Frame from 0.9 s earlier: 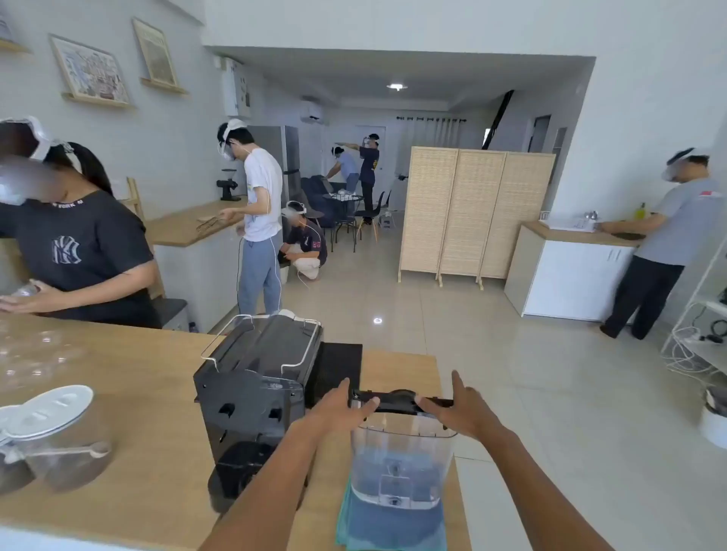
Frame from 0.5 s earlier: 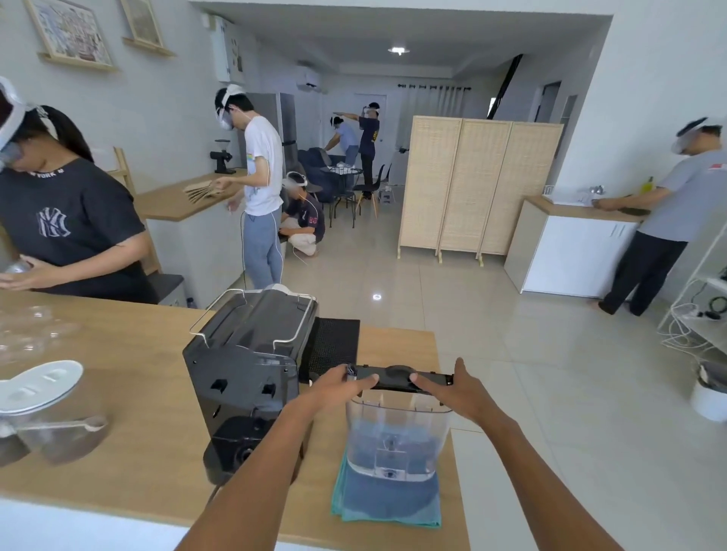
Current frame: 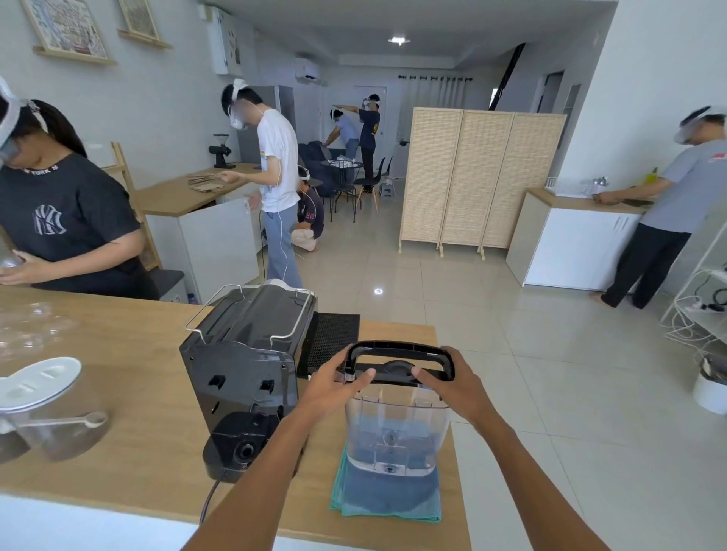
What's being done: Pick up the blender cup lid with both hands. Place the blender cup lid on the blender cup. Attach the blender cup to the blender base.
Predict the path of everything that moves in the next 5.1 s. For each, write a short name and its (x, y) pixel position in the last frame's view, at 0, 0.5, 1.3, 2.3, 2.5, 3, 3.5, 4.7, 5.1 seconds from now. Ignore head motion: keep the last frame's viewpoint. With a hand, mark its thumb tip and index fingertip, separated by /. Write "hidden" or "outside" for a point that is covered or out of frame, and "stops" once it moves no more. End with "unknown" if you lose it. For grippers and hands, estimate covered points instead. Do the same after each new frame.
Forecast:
clear plastic water tank: (394, 426) (394, 426) (394, 426) (394, 426) (394, 426) (396, 437) (394, 440) (224, 422) (205, 408)
black tank lid: (398, 364) (400, 364) (400, 365) (401, 384) (401, 383) (399, 387) (397, 388) (235, 370) (217, 356)
left hand: (377, 372)/(364, 345) (381, 371)/(362, 350) (363, 336)/(353, 327) (383, 389)/(357, 338) (389, 394)/(357, 341) (391, 419)/(356, 352) (385, 429)/(356, 361) (198, 412)/(179, 338) (189, 390)/(170, 325)
right hand: (414, 369)/(431, 351) (429, 354)/(443, 339) (449, 346)/(441, 332) (439, 388)/(460, 357) (433, 389)/(456, 357) (414, 425)/(445, 362) (418, 433)/(443, 363) (245, 416)/(307, 343) (216, 387)/(287, 326)

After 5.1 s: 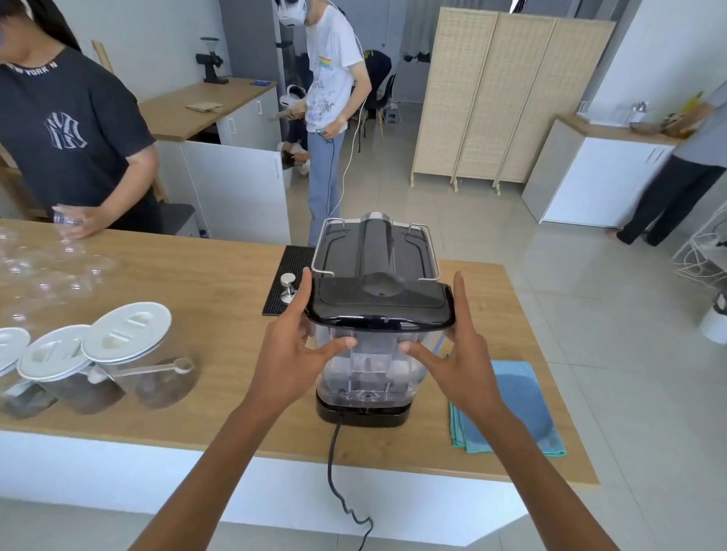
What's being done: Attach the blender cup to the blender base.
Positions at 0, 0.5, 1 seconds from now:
left hand: (354, 342)/(307, 267) (348, 342)/(304, 271) (350, 343)/(300, 280)
right hand: (398, 340)/(461, 268) (389, 341)/(453, 279) (388, 347)/(448, 291)

